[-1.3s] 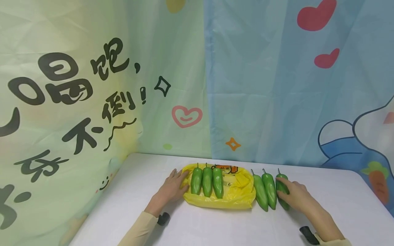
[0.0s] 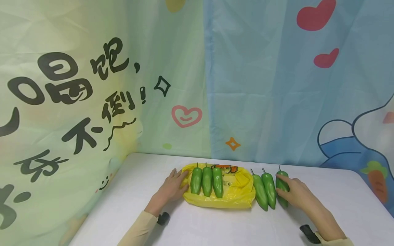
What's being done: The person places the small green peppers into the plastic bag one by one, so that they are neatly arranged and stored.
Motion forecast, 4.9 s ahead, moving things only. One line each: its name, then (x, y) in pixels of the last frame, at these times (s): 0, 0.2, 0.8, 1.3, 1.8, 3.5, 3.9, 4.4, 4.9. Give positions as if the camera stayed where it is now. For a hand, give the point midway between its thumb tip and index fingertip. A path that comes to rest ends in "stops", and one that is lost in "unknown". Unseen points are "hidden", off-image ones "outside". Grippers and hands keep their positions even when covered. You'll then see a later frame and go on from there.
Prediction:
small green pepper: (283, 187) (281, 186) (280, 186) (277, 184) (272, 184) (250, 181) (246, 179) (241, 178) (235, 177)
right hand: (279, 180) (278, 179) (276, 178) (273, 178) (268, 178) (246, 176) (243, 174) (238, 173) (233, 172)

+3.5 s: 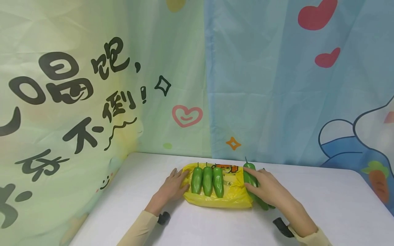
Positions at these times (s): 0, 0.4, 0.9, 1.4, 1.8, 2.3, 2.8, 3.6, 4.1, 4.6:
small green pepper: (251, 180) (247, 179) (242, 178) (236, 176) (230, 179) (228, 180) stops
right hand: (246, 175) (243, 174) (239, 173) (233, 171) (229, 173) (227, 175) stops

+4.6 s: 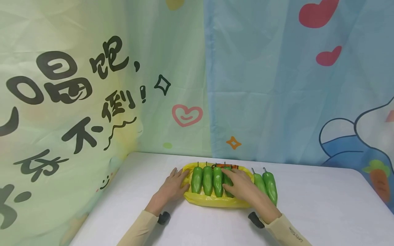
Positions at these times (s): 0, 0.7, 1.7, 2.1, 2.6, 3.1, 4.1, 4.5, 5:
right hand: (227, 175) (231, 174) (243, 175) (249, 177) (259, 180) (267, 184) (269, 187) (268, 186) (269, 184)

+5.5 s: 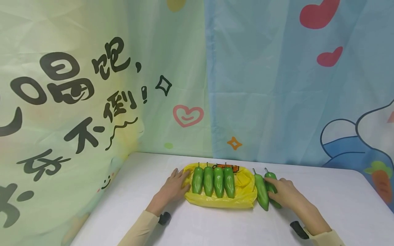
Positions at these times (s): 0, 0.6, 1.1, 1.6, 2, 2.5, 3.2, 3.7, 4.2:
small green pepper: (272, 189) (272, 187) (272, 186) (272, 184) (269, 181) (263, 180) (255, 179) (249, 179) (241, 178)
right hand: (270, 184) (269, 182) (269, 181) (268, 179) (265, 177) (259, 176) (251, 175) (245, 174) (237, 174)

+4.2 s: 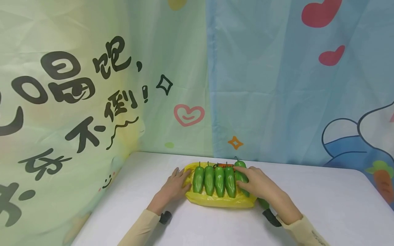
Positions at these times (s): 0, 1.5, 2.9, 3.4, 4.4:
small green pepper: (242, 178) (223, 177) (217, 177) stops
right hand: (238, 174) (221, 173) (214, 172) stops

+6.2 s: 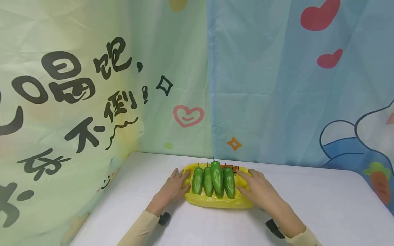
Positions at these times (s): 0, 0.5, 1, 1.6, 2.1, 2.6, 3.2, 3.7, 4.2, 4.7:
small green pepper: (262, 191) (262, 191) (262, 191) (262, 191) (261, 191) (262, 191) (263, 191) (264, 186) (260, 183) (255, 181)
right hand: (241, 177) (248, 180) (257, 182) (259, 185) (258, 186) (258, 186) (260, 186) (260, 181) (257, 177) (251, 177)

